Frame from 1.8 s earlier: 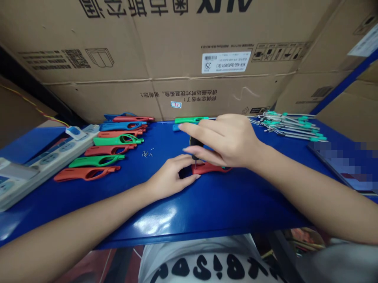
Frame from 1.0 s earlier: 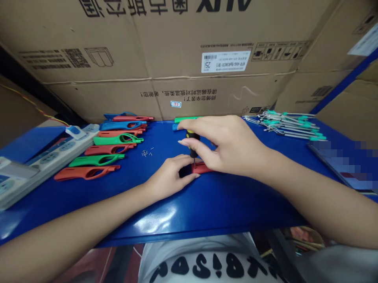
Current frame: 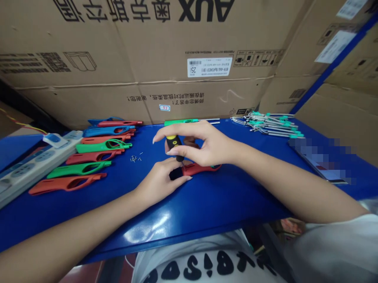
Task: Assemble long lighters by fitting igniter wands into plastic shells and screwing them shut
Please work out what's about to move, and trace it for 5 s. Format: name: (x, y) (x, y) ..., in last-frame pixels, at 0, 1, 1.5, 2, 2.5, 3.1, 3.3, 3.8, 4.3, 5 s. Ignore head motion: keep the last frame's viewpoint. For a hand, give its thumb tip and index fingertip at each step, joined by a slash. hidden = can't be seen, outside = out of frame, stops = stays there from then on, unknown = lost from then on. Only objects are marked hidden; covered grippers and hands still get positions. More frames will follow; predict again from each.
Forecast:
black and yellow screwdriver: (175, 149) (178, 142) (184, 144) (246, 110) (240, 124) (235, 127) stops
assembled red long lighter: (204, 167) (198, 170) (196, 170) (196, 165) (187, 122) (187, 119) (187, 119) (188, 120) (190, 120) (186, 118)
left hand: (189, 176)/(190, 168) (191, 176)/(192, 169) (189, 176)/(192, 170) (171, 173)/(176, 167) (170, 126)/(174, 124) (174, 122)/(173, 119) (173, 120)/(170, 119) (170, 133)/(168, 116) (177, 128)/(181, 120) (176, 127)/(174, 119)
right hand: (172, 150)/(155, 141) (164, 145)/(170, 140) (166, 151)/(171, 143) (234, 109)/(239, 110) (234, 126)/(238, 127) (232, 132)/(235, 133) (231, 132)/(235, 132) stops

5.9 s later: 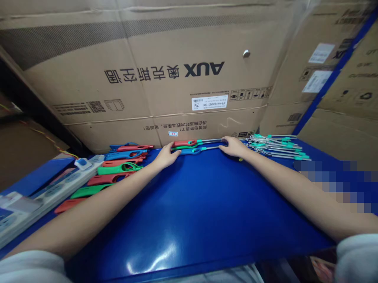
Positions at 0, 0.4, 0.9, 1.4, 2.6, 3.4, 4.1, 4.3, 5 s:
red plastic shell half: (70, 204) (70, 204) (70, 204) (70, 204) (99, 205) (213, 184) (195, 181) (195, 179) (200, 196)
red plastic shell half: (70, 207) (70, 207) (70, 207) (70, 207) (95, 210) (151, 196) (193, 185) (193, 183) (194, 178)
left hand: (180, 150)/(175, 142) (179, 149)/(175, 141) (180, 151)/(176, 141) (179, 151)/(175, 141) (89, 217)/(85, 220) (219, 189)/(214, 192) (189, 190)/(192, 179) (189, 190)/(191, 179) (186, 183)/(187, 173)
right hand: (219, 146)/(220, 140) (219, 145)/(219, 140) (220, 145)/(220, 141) (221, 146)/(220, 140) (210, 174)/(202, 173) (212, 176)/(215, 185) (209, 186)/(212, 185) (208, 181)/(210, 180) (206, 185)/(211, 190)

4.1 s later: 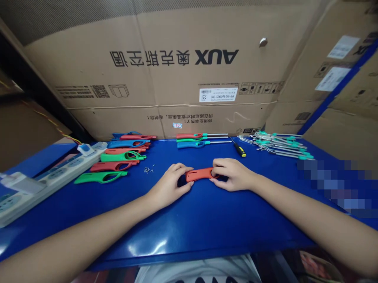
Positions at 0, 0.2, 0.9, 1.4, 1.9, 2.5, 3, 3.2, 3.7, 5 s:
red plastic shell half: (200, 173) (199, 171) (204, 188) (207, 185) (205, 183) (197, 180) (190, 179) stops
red plastic shell half: (200, 176) (199, 174) (200, 169) (191, 168) stops
black igniter with white wires: hidden hidden hidden hidden hidden (269, 137) (240, 131) (219, 143) (195, 169) (198, 181)
left hand: (192, 182)/(195, 171) (192, 181)/(194, 172) (189, 174)/(191, 166) (200, 191)/(201, 181) (196, 188)/(200, 182) (187, 184)/(191, 181) (180, 184)/(185, 180) (189, 175)/(190, 158) (196, 173)/(193, 180) (191, 180)/(190, 191)
right hand: (213, 179)/(216, 179) (212, 174)/(213, 173) (210, 177)/(214, 183) (250, 140)/(254, 144) unknown

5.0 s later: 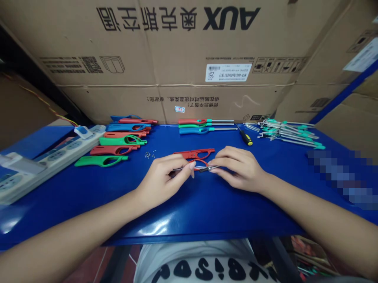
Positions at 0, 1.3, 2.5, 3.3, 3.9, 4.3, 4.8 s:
black igniter with white wires: (201, 168) (205, 174) (206, 179) (206, 182) (201, 185) (201, 180) (201, 177)
left hand: (194, 166)/(192, 178) (197, 183)/(203, 178) (199, 183)/(202, 181) (195, 184)/(196, 188) (203, 192)/(203, 180) (200, 186)/(205, 177) (199, 182)/(208, 176)
right hand: (214, 171)/(210, 166) (215, 173)/(212, 169) (219, 175)/(216, 176) (220, 173)/(218, 173) (214, 179)/(210, 177) (210, 180)/(208, 174) (211, 180)/(207, 173)

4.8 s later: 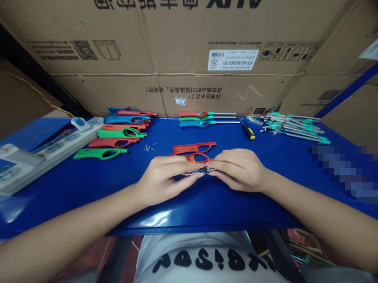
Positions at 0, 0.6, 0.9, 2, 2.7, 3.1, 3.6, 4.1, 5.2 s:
black igniter with white wires: (202, 171) (202, 171) (201, 171) (203, 171) (205, 172) (202, 173) (202, 172) (200, 173) (203, 148)
left hand: (199, 176)/(209, 170) (199, 178)/(206, 170) (201, 177)/(206, 171) (202, 177)/(207, 171) (202, 178)/(204, 174) (203, 179)/(204, 177) (203, 179)/(205, 175) (206, 177)/(205, 177) (197, 166)/(198, 146)
right hand: (212, 173)/(208, 167) (213, 173)/(205, 169) (212, 173)/(204, 166) (213, 174)/(210, 168) (211, 173)/(209, 169) (215, 175)/(208, 173) (212, 173)/(208, 169) (216, 175)/(209, 173) (221, 150)/(213, 146)

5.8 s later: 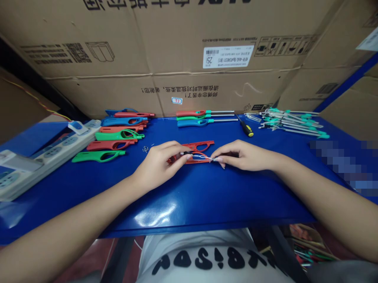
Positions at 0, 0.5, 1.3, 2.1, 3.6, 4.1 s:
black igniter with white wires: (199, 156) (199, 158) (199, 158) (200, 162) stops
left hand: (191, 156)/(193, 153) (189, 153)/(192, 151) (184, 157)/(187, 157) (184, 159)/(188, 159) (185, 159)/(189, 161) (185, 162)/(188, 164)
right hand: (217, 160)/(209, 162) (216, 160)/(209, 161) (216, 158)/(214, 159) (217, 163)/(215, 164) stops

